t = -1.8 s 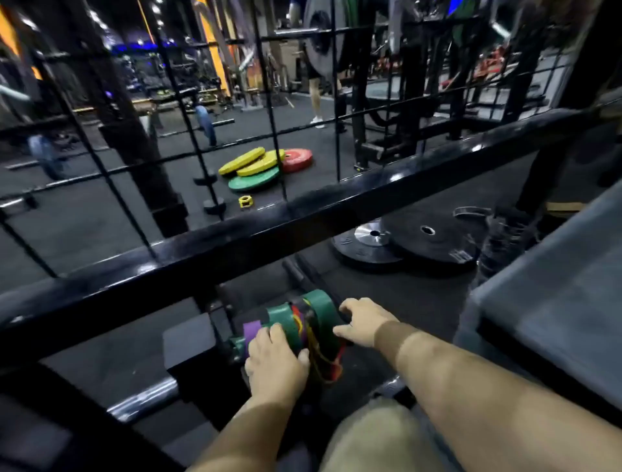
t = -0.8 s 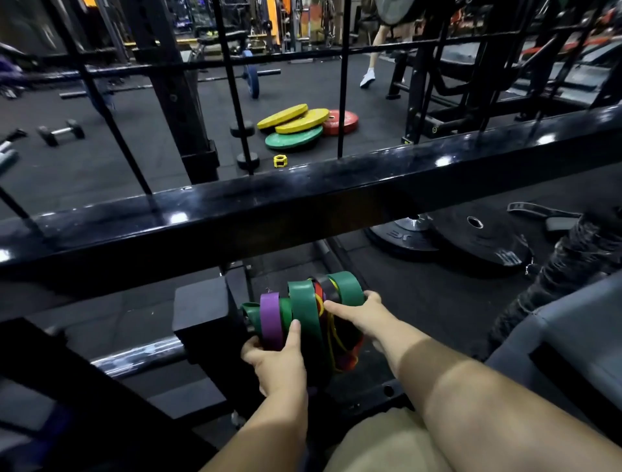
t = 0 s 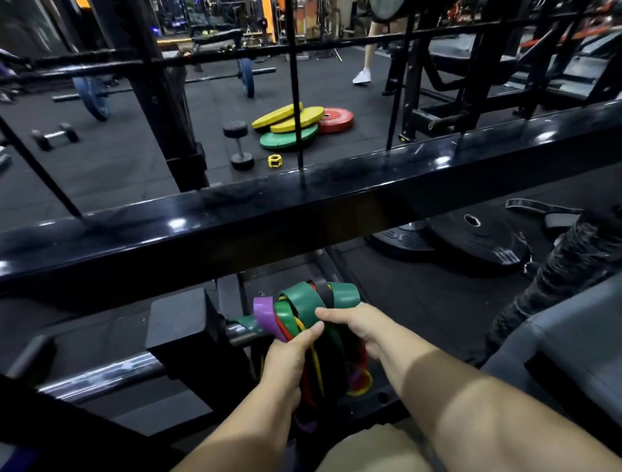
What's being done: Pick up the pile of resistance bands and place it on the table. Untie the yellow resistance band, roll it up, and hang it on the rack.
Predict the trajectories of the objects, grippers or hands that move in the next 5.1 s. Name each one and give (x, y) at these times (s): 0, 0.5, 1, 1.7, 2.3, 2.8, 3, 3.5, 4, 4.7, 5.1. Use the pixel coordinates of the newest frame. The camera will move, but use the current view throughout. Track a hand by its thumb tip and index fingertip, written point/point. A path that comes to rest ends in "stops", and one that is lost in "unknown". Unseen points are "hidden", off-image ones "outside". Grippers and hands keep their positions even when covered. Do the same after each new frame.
pile of colored resistance bands: (313, 336) (349, 320) (403, 322) (590, 406) hidden hidden outside outside outside outside outside
thin yellow resistance band: (317, 360) (347, 338) (399, 328) outside hidden hidden hidden outside outside outside hidden
left hand: (328, 326)/(322, 317) (367, 284)/(353, 292) (430, 282)/(411, 284) outside unknown
right hand: (308, 311)/(314, 317) (354, 279)/(351, 288) (410, 275)/(404, 288) outside unknown

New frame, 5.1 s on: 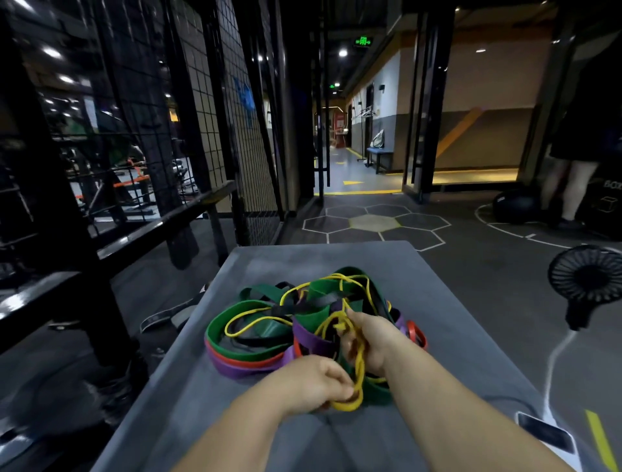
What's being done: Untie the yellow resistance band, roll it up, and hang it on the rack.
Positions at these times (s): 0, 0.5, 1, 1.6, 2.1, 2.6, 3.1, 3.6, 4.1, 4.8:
thin yellow resistance band: (352, 350) (348, 398) (367, 461) outside (331, 463) outside (358, 464) (371, 462) (387, 441) (398, 452)
left hand: (352, 390)/(356, 394) (341, 362)/(358, 379) (387, 470)/outside outside (276, 452)/(289, 455) (291, 448)/(302, 457) outside outside (305, 455)/(314, 466) (383, 466)/(358, 421)
right hand: (345, 310)/(343, 322) (343, 395)/(336, 423) (377, 357)/(351, 398) (400, 415)/(389, 422) (429, 393)/(415, 398) (342, 467)/outside (382, 424)/(377, 455) (392, 425)/(378, 439) (455, 388)/(457, 400) (431, 398)/(420, 454)

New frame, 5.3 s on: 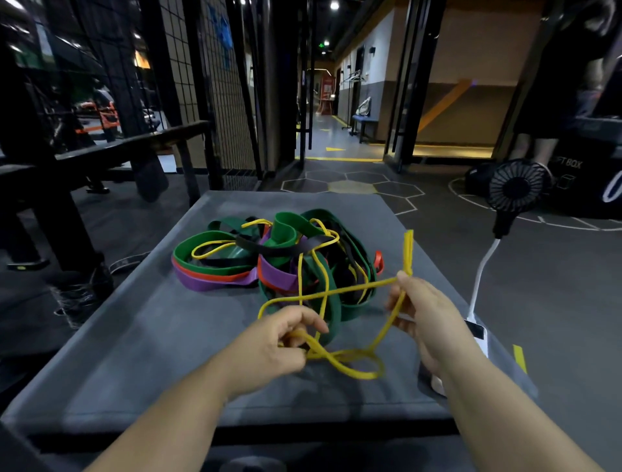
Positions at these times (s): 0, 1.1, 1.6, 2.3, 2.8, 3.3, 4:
thin yellow resistance band: (335, 326) (357, 330) (324, 345) (347, 282) (341, 317) (340, 315) (346, 319)
left hand: (300, 360)/(327, 337) (339, 342)/(332, 324) (305, 340)/(307, 331) (228, 276)/(228, 288) (242, 301)/(235, 304) (321, 333)/(321, 329) (324, 317)/(334, 327)
right hand: (396, 273)/(386, 293) (501, 230)/(489, 252) (330, 387)/(355, 370) (461, 248)/(429, 264) (382, 304)/(399, 310) (346, 327)/(360, 303) (344, 330)/(360, 327)

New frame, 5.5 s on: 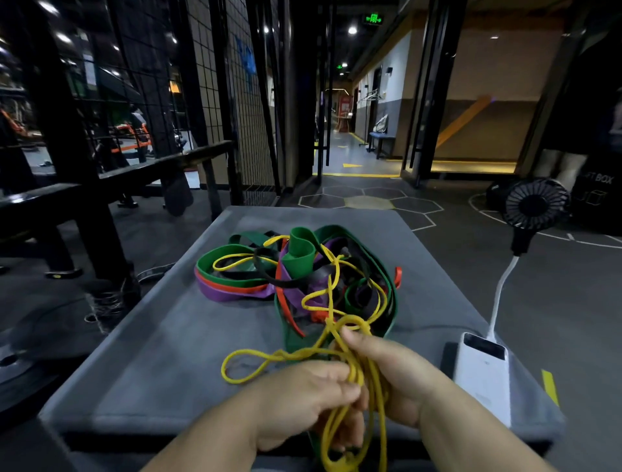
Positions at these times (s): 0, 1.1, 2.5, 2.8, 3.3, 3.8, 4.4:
thin yellow resistance band: (345, 365) (343, 360) (334, 366) (354, 371) (371, 360) (383, 340) (400, 258)
black resistance band: (292, 282) (292, 282) (292, 282) (292, 282) (292, 282) (334, 280) (359, 168)
left hand: (366, 386)/(364, 404) (314, 309)/(326, 316) (331, 327)/(332, 332) (376, 389)/(379, 405) (352, 287)/(364, 322) (373, 291)/(353, 294) (365, 168)/(361, 160)
right hand: (326, 334)/(339, 366) (345, 347)/(333, 355) (350, 345)/(333, 359) (357, 318)/(342, 363) (382, 311)/(372, 326) (371, 330)/(370, 344) (411, 248)/(395, 250)

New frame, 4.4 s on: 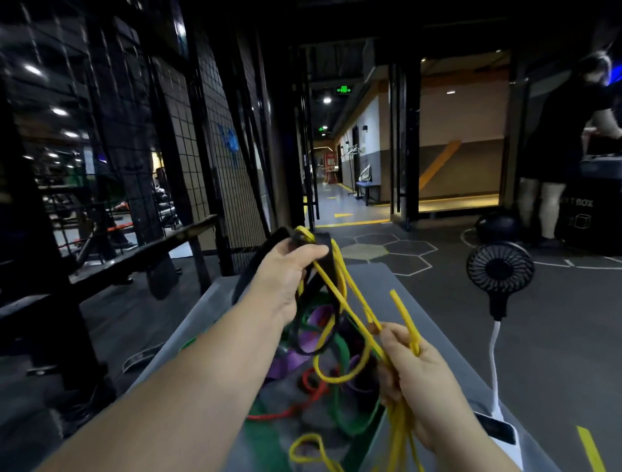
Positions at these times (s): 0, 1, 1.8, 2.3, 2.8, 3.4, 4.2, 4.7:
thin yellow resistance band: (369, 346) (363, 434) (358, 400) (365, 422) (363, 429) (361, 447) (353, 440) (355, 443)
black resistance band: (306, 268) (304, 384) (326, 371) (341, 391) (340, 425) (329, 437) (327, 419) (256, 373)
left hand: (324, 253)/(317, 248) (315, 370)/(318, 372) (329, 323)/(324, 327) (345, 336)/(353, 353) (341, 356)/(337, 388) (351, 372)/(330, 400) (340, 353)/(321, 379) (281, 341)/(270, 349)
right hand: (380, 332)/(365, 336) (360, 363)/(362, 335) (355, 355)/(351, 363) (330, 398)/(331, 381) (328, 402)/(337, 388) (331, 425)/(332, 372) (333, 414)/(332, 377) (366, 384)/(366, 384)

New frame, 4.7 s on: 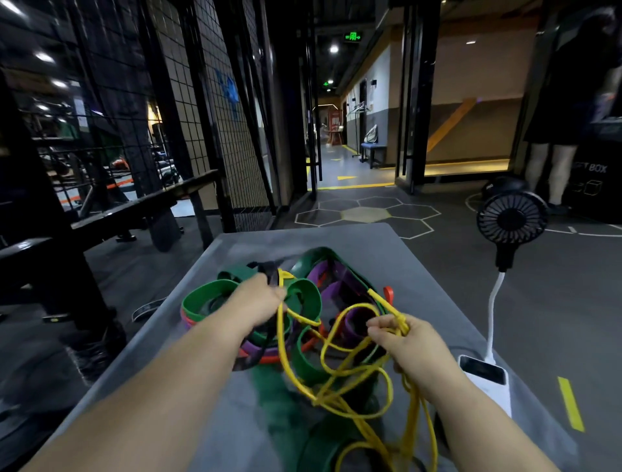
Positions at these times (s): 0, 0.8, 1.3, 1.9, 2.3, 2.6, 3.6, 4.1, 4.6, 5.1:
thin yellow resistance band: (355, 380) (389, 408) (397, 397) (412, 432) (377, 432) (354, 445) outside outside outside outside
black resistance band: (260, 316) (253, 378) stops
left hand: (285, 288)/(274, 296) (340, 395)/(340, 384) (265, 345)/(269, 347) (365, 350)/(379, 374) (360, 388)/(362, 380) (321, 368)/(320, 346) (326, 469)/outside outside outside (271, 433)/(264, 443)
right hand: (368, 329)/(368, 328) (401, 325)/(390, 332) (456, 288)/(438, 285) (413, 320)/(397, 316) (378, 351)/(343, 351) (366, 344)/(328, 375) (395, 401)/outside (370, 367)/(375, 318) (344, 408)/(329, 412) (326, 422)/outside

